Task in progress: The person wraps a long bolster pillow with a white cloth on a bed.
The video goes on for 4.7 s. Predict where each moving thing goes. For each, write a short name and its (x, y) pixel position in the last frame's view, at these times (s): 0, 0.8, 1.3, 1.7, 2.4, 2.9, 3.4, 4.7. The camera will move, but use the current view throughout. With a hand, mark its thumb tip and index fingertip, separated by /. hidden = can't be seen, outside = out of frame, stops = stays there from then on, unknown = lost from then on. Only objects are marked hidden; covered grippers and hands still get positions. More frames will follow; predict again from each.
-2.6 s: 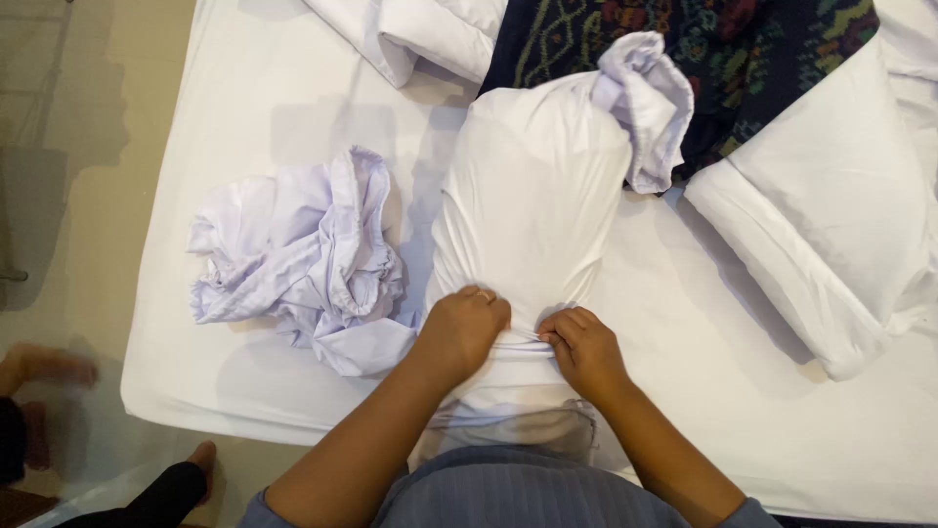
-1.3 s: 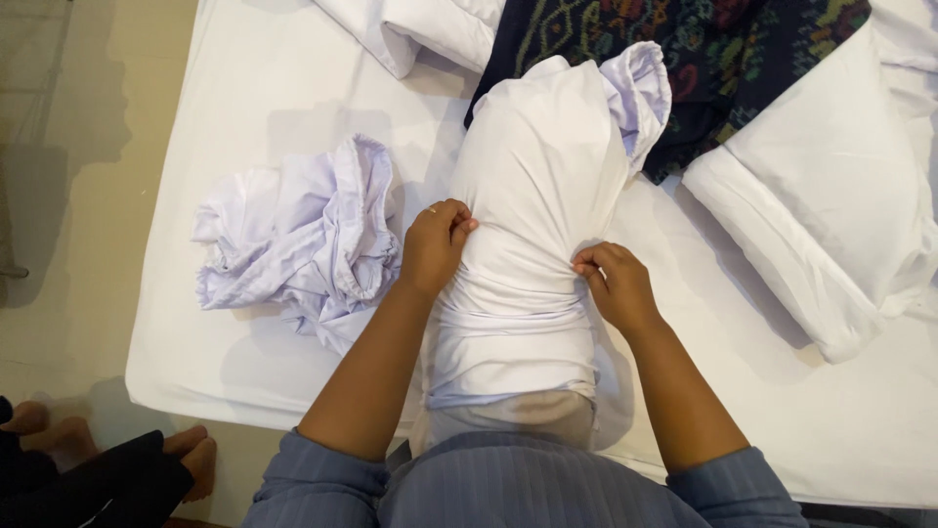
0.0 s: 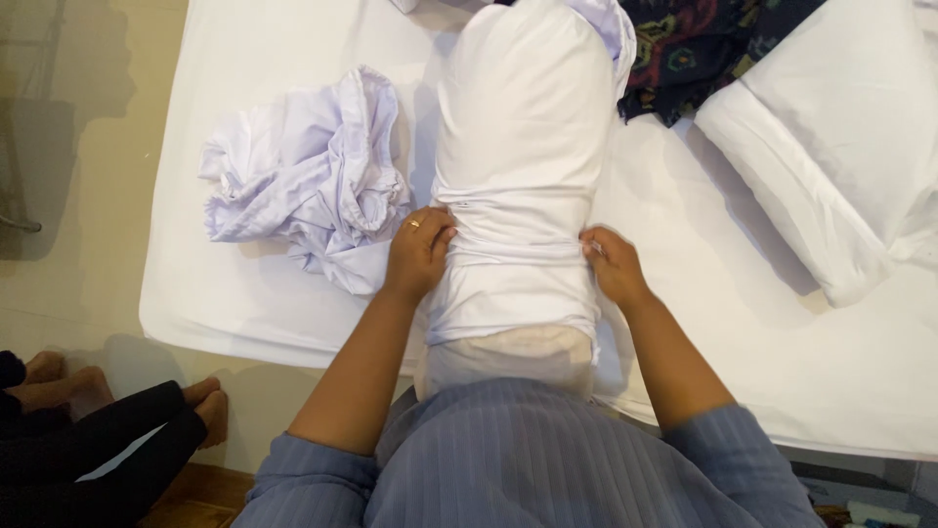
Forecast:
bolster pillow in white cover: (520, 198) (523, 199) (520, 210) (508, 212) (518, 219) (502, 212) (516, 215) (533, 198)
left hand: (447, 228)/(445, 224) (451, 298)/(452, 281) (451, 292)/(453, 284) (444, 359)/(448, 358) (476, 287)/(470, 280) (469, 336)/(470, 333) (487, 296)/(471, 297) (495, 235)/(494, 237)
right hand: (585, 247)/(584, 240) (583, 295)/(585, 281) (577, 328)/(573, 324) (583, 343)/(573, 344) (569, 283)/(569, 277) (571, 305)/(572, 304) (566, 273)/(570, 272) (555, 269)/(551, 268)

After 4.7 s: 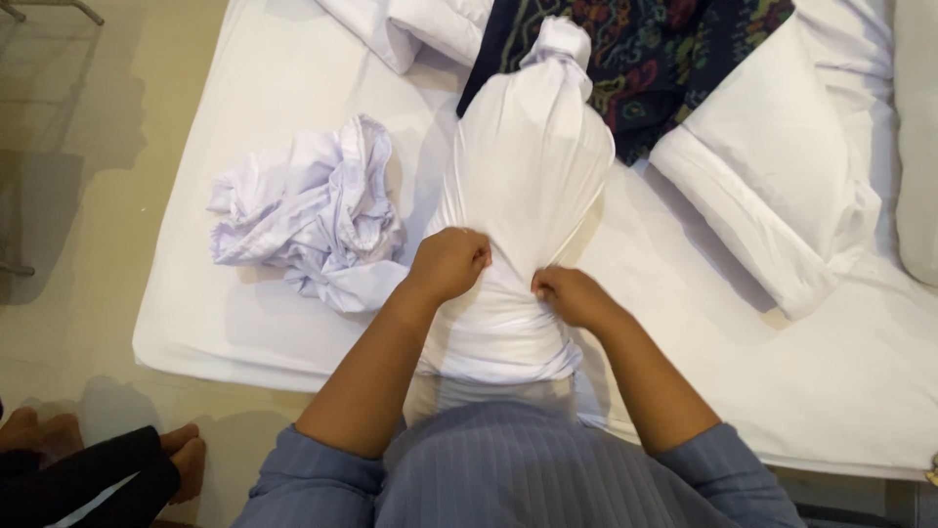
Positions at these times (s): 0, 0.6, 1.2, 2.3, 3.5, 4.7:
left hand: (485, 259)/(484, 261) (486, 275)/(486, 267) (475, 301)/(477, 305) (440, 291)/(441, 286) (483, 318)/(482, 314) (471, 373)/(472, 369)
right hand: (541, 293)/(538, 293) (535, 280)/(538, 277) (545, 297)/(548, 297) (566, 323)/(565, 322) (581, 329)/(588, 324) (571, 387)/(570, 385)

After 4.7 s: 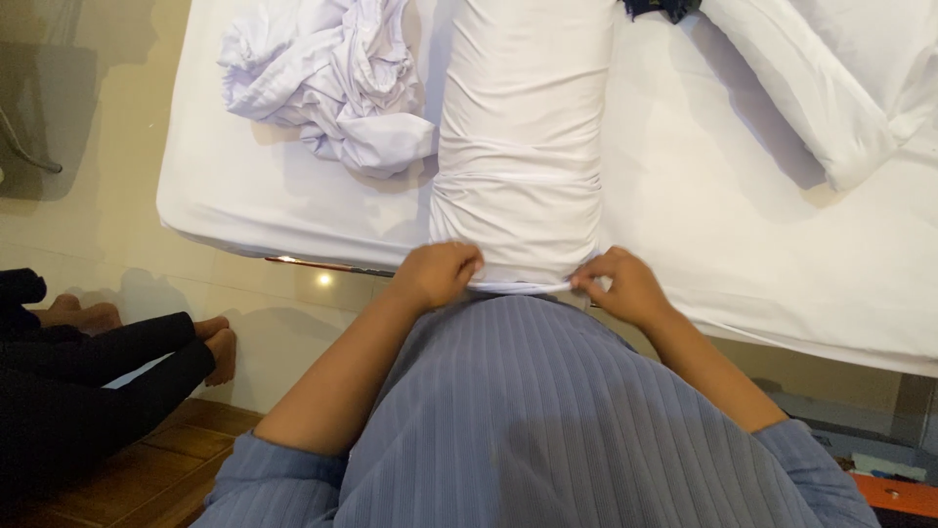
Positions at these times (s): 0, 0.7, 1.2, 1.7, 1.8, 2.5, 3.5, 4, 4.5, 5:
bolster pillow in white cover: (522, 125) (526, 119) (534, 117) (531, 118) (534, 125) (540, 112) (535, 111) (534, 112) (536, 102) (536, 103)
left hand: (474, 267)/(475, 265) (471, 242)/(469, 244) (475, 226)/(477, 217) (475, 183)/(471, 176) (473, 187)/(469, 184) (500, 205)/(495, 209) (491, 42)/(493, 34) (486, 58)/(484, 57) (512, 30)/(513, 16) (502, 43)/(502, 42)
right hand: (576, 284)/(576, 283) (571, 258)/(567, 255) (566, 243)/(572, 242) (567, 219)/(567, 216) (568, 223)/(568, 222) (567, 186)/(571, 184) (596, 100)/(596, 104) (583, 132)/(580, 137) (586, 51)/(590, 47) (587, 73)/(586, 79)

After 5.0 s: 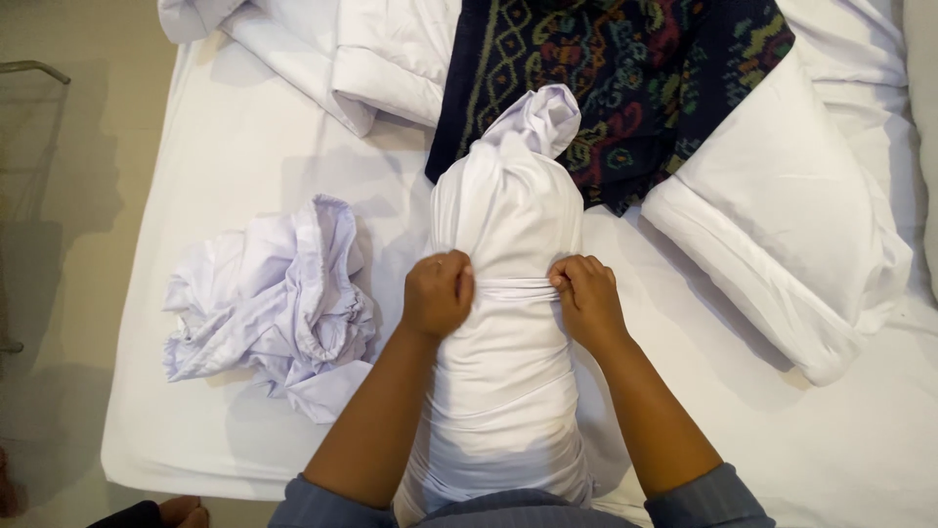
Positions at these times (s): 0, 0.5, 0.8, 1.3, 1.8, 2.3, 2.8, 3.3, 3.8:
bolster pillow in white cover: (506, 315) (505, 315) (504, 309) (503, 310) (502, 313) (501, 314) (502, 316) (492, 315) (498, 297)
left hand: (465, 262)/(464, 262) (448, 254)/(442, 241) (423, 227)/(429, 214) (429, 250)/(432, 251) (422, 287)/(422, 285) (419, 310)/(422, 303) (413, 373)/(416, 372) (429, 336)/(429, 326) (445, 407)/(442, 402)
right hand: (556, 275)/(556, 279) (555, 289)/(557, 289) (577, 229)/(583, 215) (575, 260)/(570, 258) (582, 287)/(578, 283) (568, 337)/(570, 340) (584, 382)/(586, 383) (534, 331)/(532, 326) (559, 384)/(548, 377)

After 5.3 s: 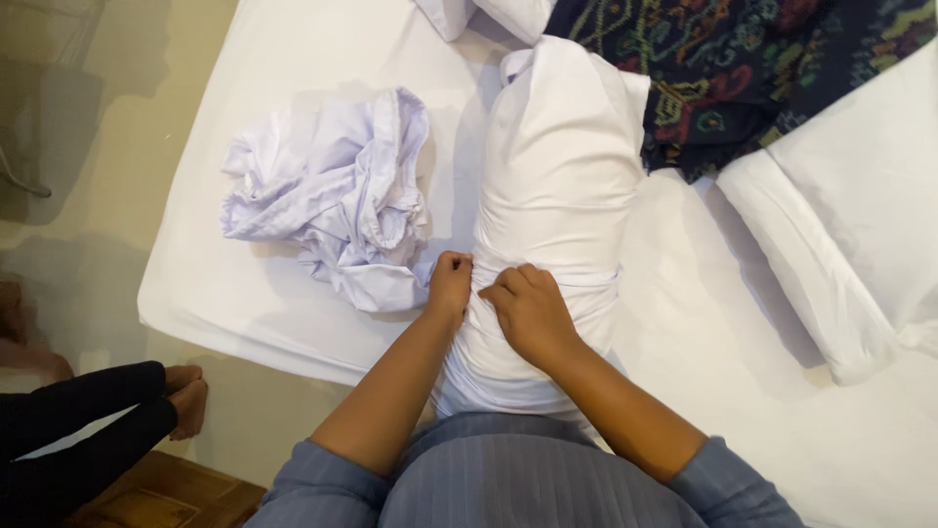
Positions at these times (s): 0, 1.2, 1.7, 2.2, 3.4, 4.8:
bolster pillow in white cover: (548, 235) (582, 300) (575, 229) (574, 240) (557, 265) (580, 253)
left hand: (471, 257)/(471, 264) (491, 428)/(466, 367) (488, 264)/(476, 233) (619, 414)/(644, 411) (493, 426)/(477, 372) (525, 320)/(533, 298)
right hand: (501, 306)/(488, 300) (638, 453)/(649, 409) (647, 317)/(645, 291) (646, 309)/(642, 293) (497, 329)/(479, 306) (630, 323)/(637, 314)

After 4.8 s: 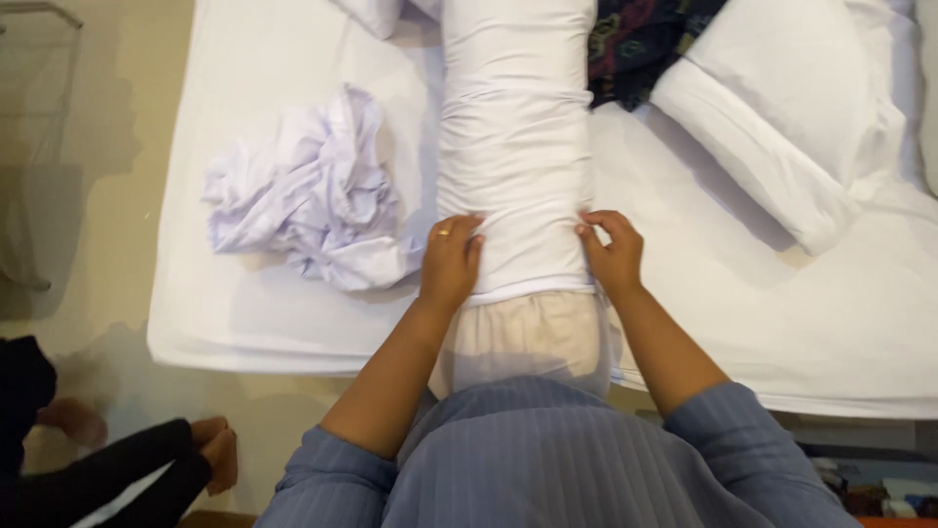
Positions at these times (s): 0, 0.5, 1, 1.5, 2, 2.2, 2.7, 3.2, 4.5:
bolster pillow in white cover: (517, 169) (524, 164) (524, 152) (520, 142) (536, 145) (540, 152) (552, 154) (553, 163) (531, 155)
left hand: (483, 240)/(484, 216) (464, 268)/(460, 269) (569, 179)/(570, 154) (578, 184)/(579, 180) (576, 231)/(574, 226) (572, 256)/(580, 246) (558, 260)/(570, 251) (476, 195)/(474, 191) (471, 240)/(474, 237)
right hand: (583, 227)/(587, 216) (590, 272)/(588, 271) (586, 194)/(587, 175) (589, 194)/(588, 194) (593, 241)/(588, 237) (590, 247)/(585, 243) (596, 251)/(597, 244) (521, 188)/(525, 183) (535, 221)/(533, 222)

